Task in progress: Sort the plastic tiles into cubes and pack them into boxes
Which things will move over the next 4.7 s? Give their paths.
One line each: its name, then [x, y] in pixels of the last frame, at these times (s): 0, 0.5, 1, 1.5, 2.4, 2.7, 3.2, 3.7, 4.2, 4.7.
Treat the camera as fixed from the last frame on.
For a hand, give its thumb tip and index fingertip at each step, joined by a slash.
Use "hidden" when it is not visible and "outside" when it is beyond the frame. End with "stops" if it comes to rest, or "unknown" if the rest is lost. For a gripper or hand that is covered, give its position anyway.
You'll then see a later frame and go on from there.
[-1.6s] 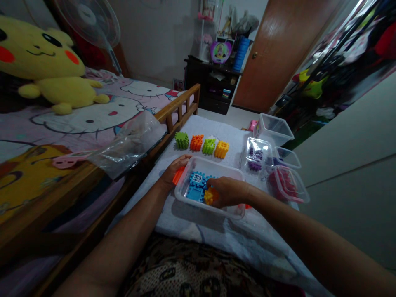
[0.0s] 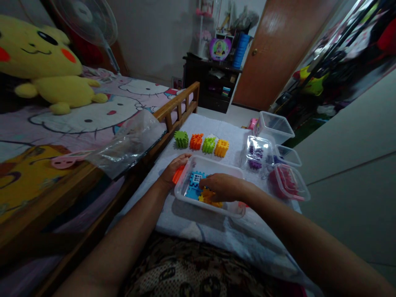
bunch of yellow square tiles: [222, 145] [222, 145] [222, 145] [222, 145] [222, 145] [222, 145] [221, 145] [227, 139] [227, 185] [222, 196]
right hand: [211, 201]/[200, 191] [215, 202]/[203, 197] [215, 201]/[206, 198] [212, 186]/[207, 187] [230, 183]/[218, 183] [232, 152]/[228, 148] [223, 151]/[219, 136] [228, 147]/[224, 130] [231, 192]/[225, 182] [223, 189]/[222, 188]

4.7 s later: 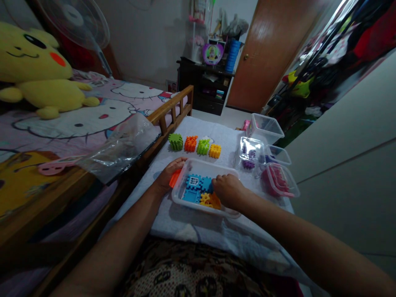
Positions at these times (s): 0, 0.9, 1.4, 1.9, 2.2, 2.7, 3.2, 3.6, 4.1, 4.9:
clear lid with orange handle: [253, 219] [253, 219] [253, 219] [257, 212] [256, 211] [274, 224] [229, 189] [207, 179] [210, 179] [214, 182]
bunch of yellow square tiles: [216, 196] [217, 193] [221, 190] [221, 190] [221, 190] [221, 190] hidden hidden hidden hidden
left hand: [185, 163]/[189, 161] [186, 163]/[189, 161] [186, 164]/[189, 161] [185, 164]/[186, 162] [183, 163]/[182, 160] [182, 162]/[180, 160] [184, 162]/[181, 162] [184, 161]/[183, 163] [183, 158]/[185, 162] [186, 174]/[183, 165]
right hand: [218, 189]/[216, 188] [219, 187]/[218, 188] [264, 197]/[260, 191] [261, 208]/[255, 206] [264, 207]/[260, 209] [286, 221]/[281, 222] [245, 178]/[239, 182] [222, 169]/[219, 174] [217, 173]/[215, 176] [240, 188]/[247, 176]

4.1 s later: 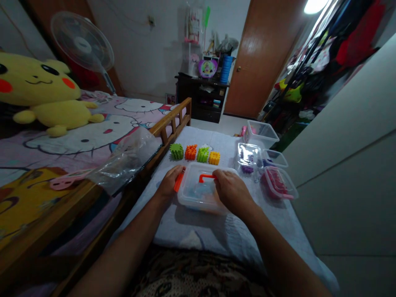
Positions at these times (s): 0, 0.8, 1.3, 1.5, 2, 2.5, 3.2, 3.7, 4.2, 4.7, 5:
clear box with orange latches: [209, 192] [212, 194] [212, 194] [212, 192] [213, 193] [213, 194] [215, 188] [226, 173] [230, 133] [227, 131] [225, 133]
clear lid with orange handle: [209, 184] [214, 187] [215, 186] [214, 186] [215, 187] [214, 188] [218, 181] [229, 164] [232, 123] [228, 122] [226, 125]
left hand: [184, 167]/[187, 170] [188, 181]/[185, 173] [188, 180]/[182, 168] [188, 181]/[182, 168] [189, 181]/[185, 168] [189, 182]/[187, 168] [192, 177]/[187, 170] [200, 165]/[195, 154] [207, 126]/[205, 121] [210, 126]/[209, 121] [210, 130]/[207, 124]
right hand: [217, 179]/[215, 182] [240, 193]/[246, 181] [236, 194]/[242, 178] [233, 194]/[239, 177] [227, 195]/[237, 179] [226, 195]/[233, 178] [239, 192]/[238, 182] [248, 177]/[245, 168] [246, 135]/[245, 133] [237, 134]/[240, 133] [235, 136]/[237, 136]

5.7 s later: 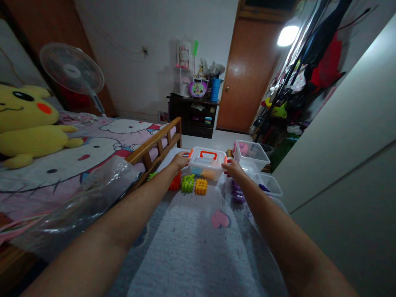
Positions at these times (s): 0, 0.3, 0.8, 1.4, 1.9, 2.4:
empty clear plastic tub: [251, 155] [251, 155] [252, 153] [251, 149] [251, 148] [204, 233]
left hand: [192, 160]/[191, 154] [192, 152]/[193, 144] [243, 160]/[244, 156] [244, 148]/[243, 150] [229, 156]/[226, 150] [165, 225]/[174, 209]
right hand: [221, 164]/[223, 163] [236, 160]/[235, 158] [254, 163]/[249, 156] [257, 161]/[250, 154] [260, 178]/[249, 166] [247, 211]/[242, 204]

